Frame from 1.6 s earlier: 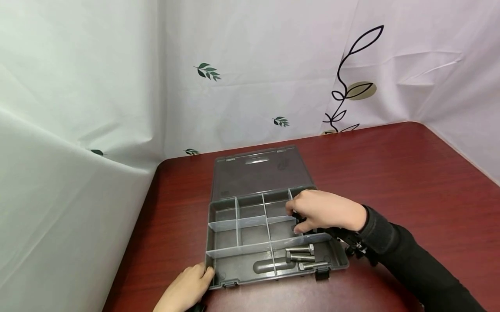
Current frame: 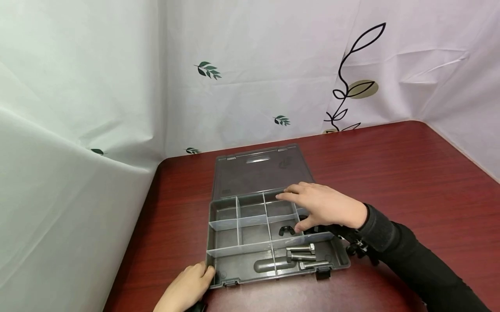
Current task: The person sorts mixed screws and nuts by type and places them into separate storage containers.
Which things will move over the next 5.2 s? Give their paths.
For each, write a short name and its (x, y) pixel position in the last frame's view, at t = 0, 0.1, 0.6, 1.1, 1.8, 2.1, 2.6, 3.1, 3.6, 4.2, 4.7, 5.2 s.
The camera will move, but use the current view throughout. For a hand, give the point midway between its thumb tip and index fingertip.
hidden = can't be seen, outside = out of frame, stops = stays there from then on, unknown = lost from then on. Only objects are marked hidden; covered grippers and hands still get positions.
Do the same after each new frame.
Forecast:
black wing nut: hidden hidden hidden hidden (355, 224) (355, 224) (355, 224) (350, 219) (351, 216) (347, 201) (337, 201) (327, 202)
right hand: (284, 216) (286, 215) (297, 210) (310, 205) (329, 204) (339, 209) (343, 226) (345, 228) (348, 224) (343, 211) (334, 210) (323, 212)

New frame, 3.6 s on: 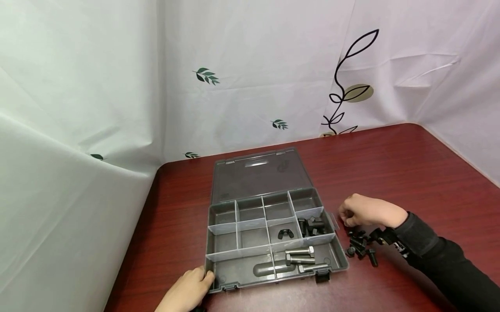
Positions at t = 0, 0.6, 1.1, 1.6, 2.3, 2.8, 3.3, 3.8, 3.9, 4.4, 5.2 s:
black wing nut: (348, 218) (344, 202) (334, 202) (324, 204) (308, 210) (293, 215) (285, 219) (282, 220) (282, 220) (290, 239) (290, 239)
right hand: (346, 225) (341, 213) (331, 212) (320, 214) (305, 219) (291, 224) (282, 228) (277, 228) (275, 228) (269, 226) (279, 219)

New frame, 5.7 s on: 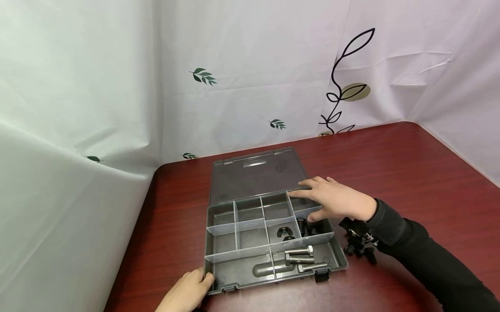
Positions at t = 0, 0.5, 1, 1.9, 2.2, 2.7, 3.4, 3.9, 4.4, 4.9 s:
black wing nut: hidden (355, 233) (355, 233) (348, 226) (348, 225) (350, 223) (342, 208) (327, 205) (311, 207) (293, 212)
right hand: (297, 209) (324, 207) (340, 233) (346, 237) (348, 237) (350, 232) (341, 217) (327, 212) (314, 214) (294, 220)

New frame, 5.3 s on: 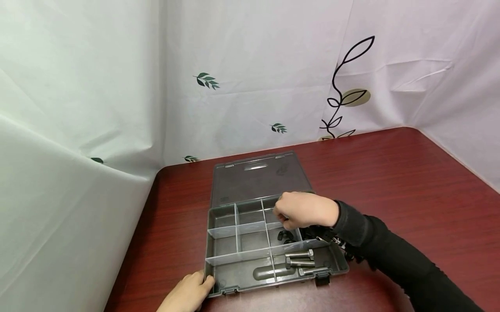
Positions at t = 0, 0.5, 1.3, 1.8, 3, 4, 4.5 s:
black wing nut: (284, 218) (277, 222) (279, 240) stops
right hand: (284, 226) (274, 228) (276, 222) (292, 214) (345, 224) (370, 241) (374, 243)

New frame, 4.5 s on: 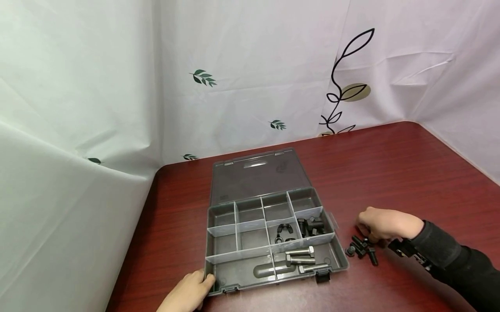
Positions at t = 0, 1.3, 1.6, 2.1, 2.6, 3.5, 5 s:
black wing nut: (367, 237) (357, 216) (347, 214) (324, 213) (306, 216) (284, 220) (290, 233)
right hand: (374, 240) (363, 208) (353, 210) (327, 208) (306, 215) (284, 221) (280, 213)

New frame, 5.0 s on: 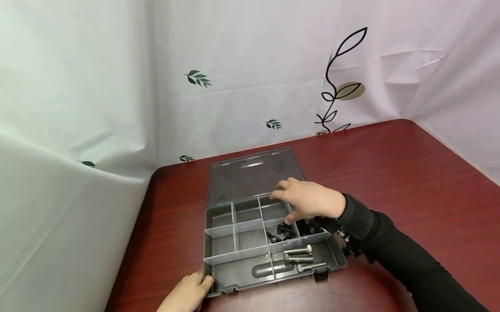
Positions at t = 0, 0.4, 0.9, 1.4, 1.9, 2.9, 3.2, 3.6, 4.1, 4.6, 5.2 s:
black wing nut: (357, 248) (357, 248) (357, 248) (357, 248) (357, 248) (357, 248) (357, 247) (359, 246) (364, 241) (363, 227) (349, 218)
right hand: (277, 213) (292, 205) (315, 202) (339, 217) (351, 239) (349, 243) (349, 243) (351, 242) (354, 239) (354, 227) (340, 215)

